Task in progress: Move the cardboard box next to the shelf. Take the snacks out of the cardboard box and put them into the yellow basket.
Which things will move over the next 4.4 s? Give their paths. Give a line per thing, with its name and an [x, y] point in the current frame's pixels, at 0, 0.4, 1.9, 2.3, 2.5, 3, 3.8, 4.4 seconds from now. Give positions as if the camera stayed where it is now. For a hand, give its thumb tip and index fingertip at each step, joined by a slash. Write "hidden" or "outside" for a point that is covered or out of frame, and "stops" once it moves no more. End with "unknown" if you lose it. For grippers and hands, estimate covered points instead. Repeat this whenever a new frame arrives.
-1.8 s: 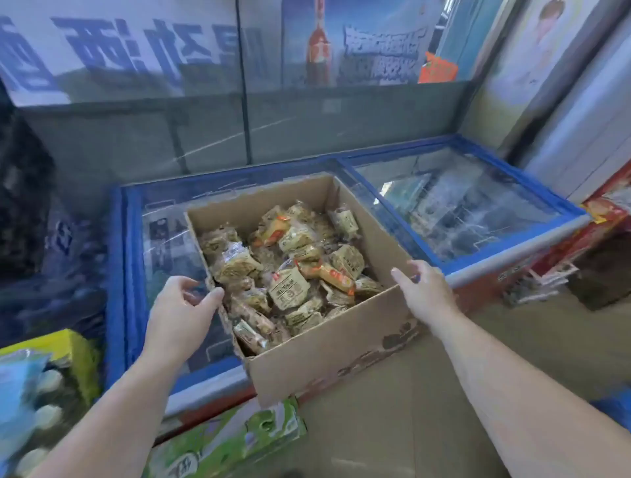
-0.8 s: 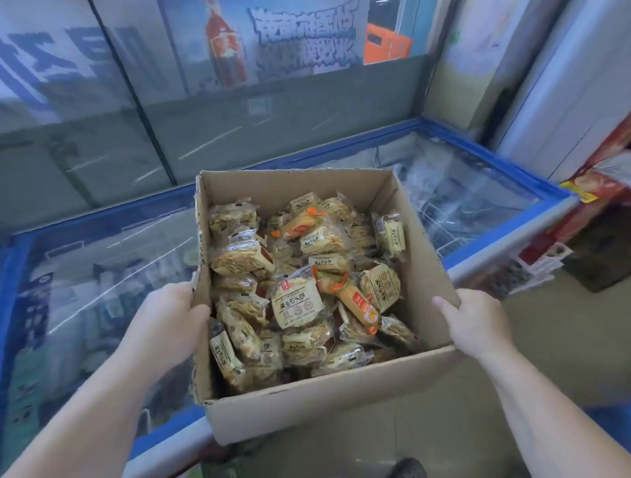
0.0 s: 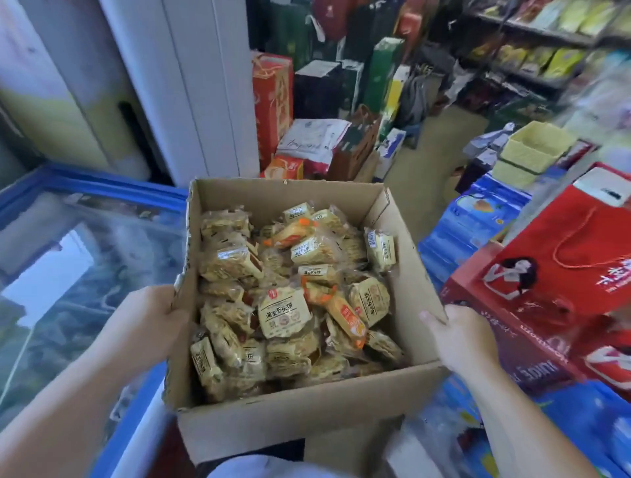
open cardboard box of snacks: [301, 307] [355, 177] [480, 76] [530, 79] [546, 90] [556, 103] [566, 111] [568, 108]
orange cracker packet: [317, 294] [317, 294] [317, 294] [317, 294] [317, 294] [317, 294] [317, 294] [560, 117]
orange cracker packet: [347, 318] [347, 318] [347, 318] [347, 318] [347, 318] [347, 318] [347, 318] [549, 118]
left hand: [175, 321]/[172, 330] [279, 166]/[279, 168] [445, 62]/[445, 58] [503, 60]/[503, 57] [525, 69]/[525, 66] [544, 87]/[549, 79] [571, 102]/[570, 99] [557, 115]/[572, 120]
right hand: [425, 311]/[452, 335] [445, 205]/[456, 215] [521, 98]/[525, 97] [556, 107]/[553, 108] [561, 119]/[554, 117] [553, 119]/[545, 115] [537, 114]/[530, 107] [547, 113]/[551, 124]

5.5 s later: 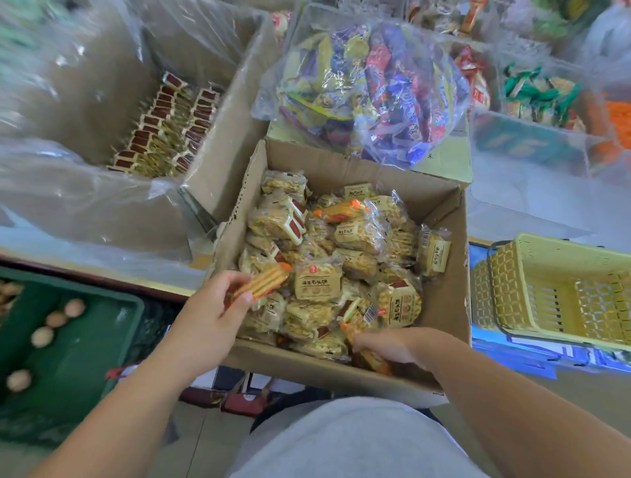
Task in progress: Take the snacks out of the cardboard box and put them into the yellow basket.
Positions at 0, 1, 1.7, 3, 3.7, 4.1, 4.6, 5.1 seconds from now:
orange cracker packet: [341, 211] [350, 206] [452, 249] hidden hidden hidden hidden hidden
orange cracker packet: [260, 284] hidden [484, 276] hidden hidden hidden hidden hidden
orange cracker packet: [365, 350] [381, 326] [587, 279] [547, 311] stops
handful of beige flatbread packets: hidden hidden hidden hidden [307, 319] [303, 313] [308, 306] [400, 226]
left hand: [248, 290]/[255, 277] [346, 220]/[340, 213] [467, 253]/[475, 250] [551, 294]/[537, 276] [262, 291]/[239, 262] [261, 295]/[240, 268] [262, 298]/[240, 270] [262, 299]/[242, 273]
right hand: [349, 342]/[357, 339] [384, 347]/[383, 334] [594, 282]/[594, 274] [544, 286]/[540, 277] [319, 352]/[295, 299] [327, 346]/[290, 285] [321, 334]/[304, 278] [409, 229]/[416, 182]

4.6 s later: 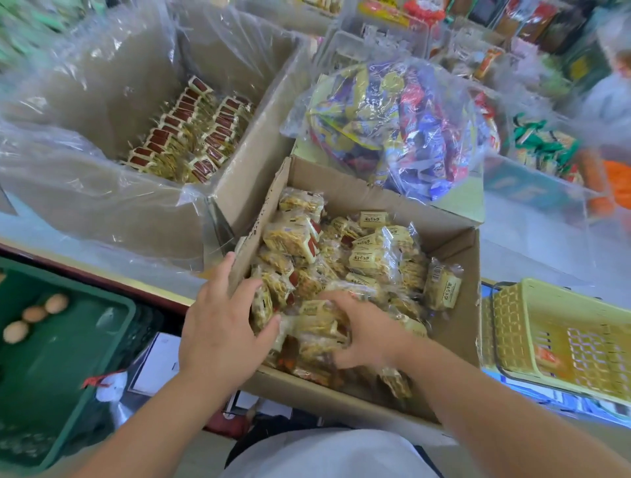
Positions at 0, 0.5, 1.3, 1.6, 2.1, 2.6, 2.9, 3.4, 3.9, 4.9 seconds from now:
orange cracker packet: [314, 373] [314, 373] [293, 350] [310, 344] [292, 315] [302, 314] [393, 237] [397, 285] [316, 346] [286, 334]
bunch of orange cracker packets: hidden hidden hidden hidden hidden hidden [298, 345] [298, 345] [298, 345] [260, 344]
handful of beige flatbread packets: [320, 330] [420, 259] [427, 265] stops
beige flatbread packet: hidden hidden hidden [275, 309] [268, 299] [284, 277] [366, 196] [352, 210] stops
left hand: [277, 318]/[256, 285] [277, 319]/[258, 289] [254, 319]/[286, 291] [264, 312]/[285, 284] [304, 307]/[269, 266] [316, 294]/[286, 246] [375, 221]/[383, 176] [292, 318]/[272, 323] [259, 330]/[272, 298] [232, 293]/[228, 252]
right hand: [332, 361]/[319, 300] [429, 264]/[439, 218] [312, 362]/[306, 349] [300, 324]/[303, 341] [271, 291]/[278, 300] [285, 275]/[273, 288] [374, 203]/[363, 207] [373, 276]/[377, 276] [291, 337]/[303, 327] [266, 336]/[271, 322]

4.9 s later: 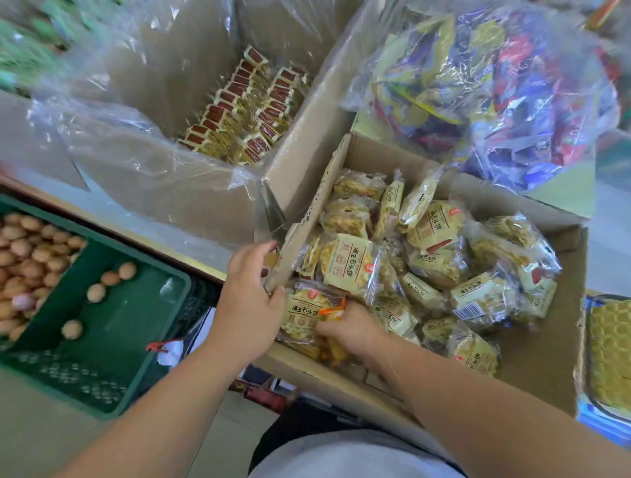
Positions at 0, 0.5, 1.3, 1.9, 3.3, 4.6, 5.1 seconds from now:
orange cracker packet: [333, 330] [333, 336] [419, 348] [477, 355] [476, 367] [598, 379] outside
bunch of orange cracker packets: [308, 348] [312, 352] [389, 368] [473, 356] [447, 355] [569, 368] outside
bunch of orange cracker packets: hidden hidden hidden [327, 316] [297, 336] [330, 343] [508, 353]
left hand: [279, 285]/[276, 241] [278, 287]/[278, 244] [344, 324]/[337, 289] [315, 316]/[326, 290] [329, 346]/[315, 309] [338, 370]/[327, 326] unknown
right hand: [311, 329]/[318, 315] [311, 358]/[312, 314] [407, 386]/[382, 343] [446, 380]/[439, 331] [438, 381]/[437, 330] [560, 395]/[540, 331] outside

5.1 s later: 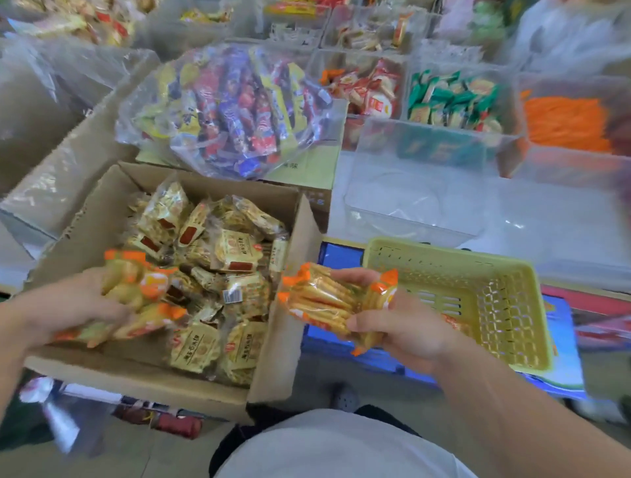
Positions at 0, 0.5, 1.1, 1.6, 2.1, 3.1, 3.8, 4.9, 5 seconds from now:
orange cracker packet: [375, 307] [535, 336] [557, 329] [466, 308] hidden hidden hidden hidden hidden
bunch of orange cracker packets: [318, 300] [484, 311] [505, 311] [444, 313] stops
bunch of orange cracker packets: [247, 307] [401, 272] [408, 307] stops
beige flatbread packet: hidden hidden hidden hidden hidden [242, 294] [206, 319] [171, 300] [171, 300]
right hand: [346, 330]/[329, 281] [502, 345]/[503, 301] [528, 345]/[527, 304] [444, 340]/[457, 284] [273, 294]/[277, 272] [165, 303]/[151, 264] [195, 319]/[192, 277] [186, 267]/[203, 251] [173, 256]/[189, 242]

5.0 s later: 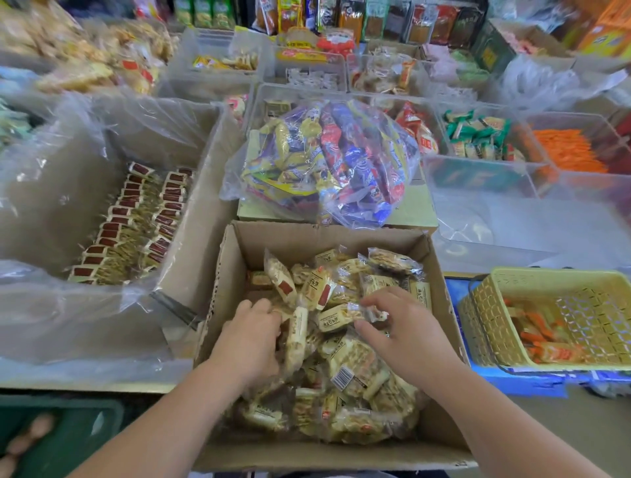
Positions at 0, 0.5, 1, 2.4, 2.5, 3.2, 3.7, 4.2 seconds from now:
pair of orange cracker packets: hidden hidden hidden [272, 345] [272, 345] [274, 351] [283, 323] [418, 332]
left hand: [278, 358]/[274, 336] [287, 416]/[304, 375] [270, 333]/[264, 328] [275, 365]/[268, 309] [277, 367]/[269, 313] [280, 373]/[275, 347] [283, 340]/[279, 316] [448, 308]/[418, 308]
right hand: [355, 319]/[357, 301] [262, 352]/[257, 331] [308, 417]/[295, 393] [327, 382]/[316, 363] [327, 381]/[316, 363] [324, 379]/[317, 359] [328, 372]/[320, 347] [406, 343]/[402, 312]

